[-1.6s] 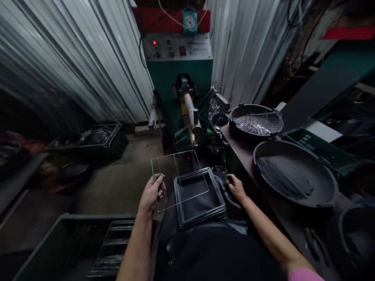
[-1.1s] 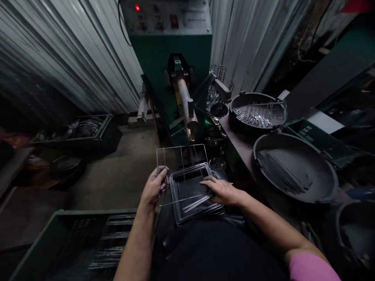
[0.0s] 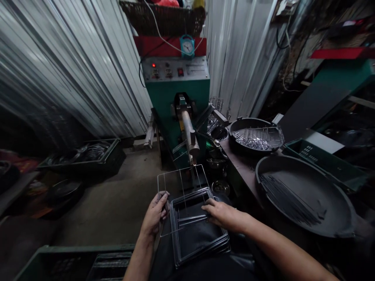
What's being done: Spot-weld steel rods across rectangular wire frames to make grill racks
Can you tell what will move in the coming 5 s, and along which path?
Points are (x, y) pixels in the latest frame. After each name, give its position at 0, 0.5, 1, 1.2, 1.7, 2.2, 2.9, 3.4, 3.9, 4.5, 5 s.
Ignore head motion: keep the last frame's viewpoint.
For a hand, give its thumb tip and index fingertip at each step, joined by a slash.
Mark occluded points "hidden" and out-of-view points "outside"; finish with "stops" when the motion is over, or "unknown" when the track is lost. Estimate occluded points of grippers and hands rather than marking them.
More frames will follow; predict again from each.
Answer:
rectangular wire frame: (184, 198) (184, 197) (182, 175) (181, 167) (178, 158) (179, 155) hidden hidden hidden hidden hidden
bundle of thin steel rods: (199, 219) (200, 214) (218, 166) (208, 153) hidden hidden (210, 162) (228, 190) (222, 194) (221, 193) (223, 208)
stack of rectangular wire frames: (198, 226) (198, 226) (198, 226) (198, 226) (198, 226) (198, 226) (198, 226) (198, 222) (201, 229) (201, 235) (202, 233)
left hand: (167, 195)/(169, 195) (169, 193)/(170, 195) (167, 172)/(166, 173) (167, 163)/(167, 165) (166, 156)/(165, 157) (166, 153)/(166, 155) (170, 170)/(170, 170) (178, 203)/(177, 197) (181, 212)/(184, 200) (192, 208)/(196, 205) (176, 214)/(175, 208)
right hand: (210, 222)/(201, 209) (209, 218)/(200, 207) (212, 167)/(212, 166) (199, 158)/(200, 160) (190, 155)/(193, 156) (191, 153)/(195, 154) (210, 167)/(210, 166) (224, 186)/(225, 185) (220, 200)/(220, 200) (220, 199)/(219, 201) (225, 212)/(222, 210)

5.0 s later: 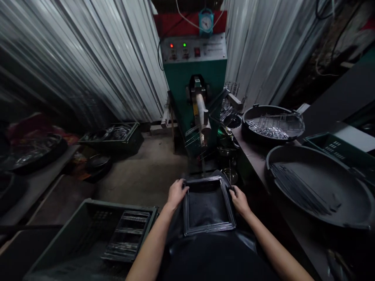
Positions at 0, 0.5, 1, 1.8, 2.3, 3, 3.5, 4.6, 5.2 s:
bundle of thin steel rods: (229, 187) (235, 183) (206, 205) (204, 194) (204, 187) (206, 186) (205, 186) (250, 178) (237, 174)
rectangular wire frame: hidden hidden (216, 179) (222, 171) (225, 167) (224, 164) (224, 164) (211, 161) (204, 161)
left hand: (187, 186)/(186, 182) (188, 180)/(188, 181) (195, 154)/(194, 159) (207, 161)/(203, 156) (208, 155)/(205, 151) (209, 155)/(208, 154) (210, 159)/(209, 164) (199, 158)/(197, 160) (193, 158)/(191, 160)
right hand: (230, 190)/(228, 189) (233, 187)/(234, 181) (211, 211)/(202, 191) (210, 198)/(204, 183) (211, 192)/(204, 177) (212, 190)/(205, 176) (212, 189)/(205, 176) (250, 171)/(249, 169) (235, 175)/(236, 172)

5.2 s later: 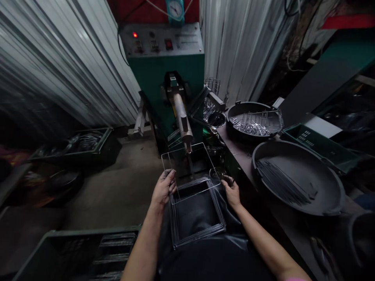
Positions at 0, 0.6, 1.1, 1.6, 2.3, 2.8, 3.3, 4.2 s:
bundle of thin steel rods: (226, 179) (194, 209) (192, 206) (193, 201) (199, 172) (211, 144) (210, 140) (199, 145)
rectangular wire frame: (189, 172) (192, 180) (193, 181) (193, 177) (193, 160) (196, 139) (196, 136) (183, 140)
left hand: (175, 171)/(174, 173) (176, 178)/(175, 180) (177, 179)/(177, 181) (178, 175)/(178, 178) (178, 156)/(177, 158) (185, 137)/(182, 141) (186, 133)/(183, 137) (172, 138)/(169, 142)
right hand: (224, 180)/(224, 176) (206, 214)/(192, 188) (201, 209)/(194, 192) (201, 203)/(194, 189) (206, 176)/(203, 171) (213, 149)/(216, 150) (212, 143)/(214, 144) (199, 150)/(202, 150)

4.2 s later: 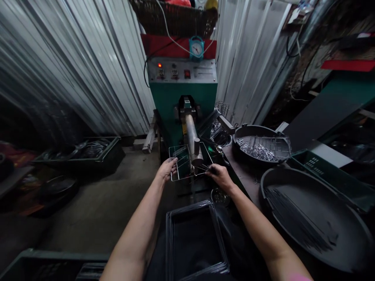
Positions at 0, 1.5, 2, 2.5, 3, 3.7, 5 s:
bundle of thin steel rods: (206, 168) (236, 202) (214, 233) (207, 247) (210, 241) (211, 234) hidden
rectangular wire frame: (190, 161) (172, 215) (176, 221) (177, 218) (181, 215) (182, 212) (179, 165)
left hand: (179, 158)/(175, 161) (156, 214)/(155, 210) (158, 218)/(157, 215) (161, 216)/(160, 213) (163, 212)/(163, 209) (165, 208)/(165, 206) (165, 161)/(164, 162)
right hand: (205, 173)/(209, 174) (230, 202)/(228, 198) (210, 242)/(202, 222) (208, 251)/(195, 230) (209, 247)/(198, 228) (209, 241)/(199, 224) (191, 161)/(194, 162)

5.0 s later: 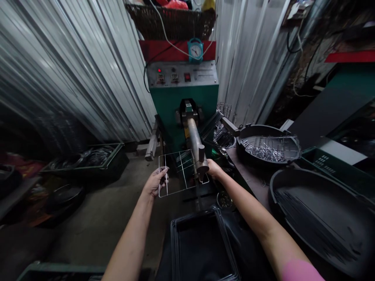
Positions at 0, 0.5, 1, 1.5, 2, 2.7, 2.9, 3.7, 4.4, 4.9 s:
bundle of thin steel rods: hidden hidden (218, 178) (238, 215) (233, 210) (233, 261) outside (206, 280) (204, 256) (205, 249)
rectangular wire frame: hidden hidden hidden hidden hidden hidden (215, 236) (224, 229) (227, 214) (227, 211)
stack of rectangular wire frames: (203, 250) (203, 250) (203, 250) (204, 252) (206, 256) (203, 259) (206, 257) stops
left hand: (169, 168)/(168, 169) (167, 168)/(167, 168) (181, 181)/(179, 180) (179, 221)/(177, 217) (177, 226)/(181, 224) (179, 221)/(180, 225) (188, 203)/(189, 207) (204, 222)/(193, 203) (207, 205)/(199, 191) (207, 202)/(200, 191)
right hand: (196, 167)/(198, 168) (199, 166)/(201, 169) (215, 182)/(215, 183) (235, 203)/(234, 203) (233, 219)/(232, 212) (229, 275)/(220, 246) outside/(198, 265) outside/(203, 254) (215, 260)/(204, 237) (213, 255)/(204, 232)

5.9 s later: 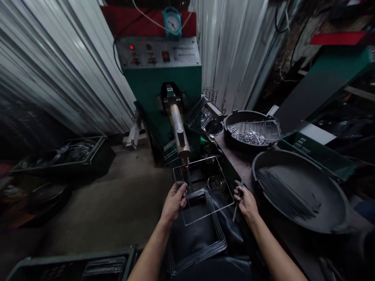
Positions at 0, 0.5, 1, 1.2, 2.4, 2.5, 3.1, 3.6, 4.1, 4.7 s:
bundle of thin steel rods: (238, 197) (234, 196) (231, 199) (227, 203) (206, 226) (207, 223) (207, 217) (213, 170) (205, 147) (230, 188)
rectangular wire frame: (202, 188) (190, 156) (186, 148) (187, 149) (191, 200) (192, 198) (191, 195) (185, 169) (180, 152) (181, 153)
left hand: (186, 183)/(186, 185) (175, 154)/(173, 157) (174, 145)/(171, 149) (175, 145)/(172, 149) (173, 196)/(173, 198) (173, 194)/(173, 196) (174, 190)/(176, 191) (170, 164)/(170, 165) (167, 149)/(165, 152) (168, 149)/(165, 152)
right hand: (239, 184)/(238, 181) (233, 190)/(232, 187) (226, 200)/(224, 195) (226, 202)/(223, 197) (203, 233)/(190, 215) (202, 232)/(190, 213) (202, 230)/(192, 209) (208, 171)/(206, 173) (200, 151)/(201, 154) (227, 182)/(226, 182)

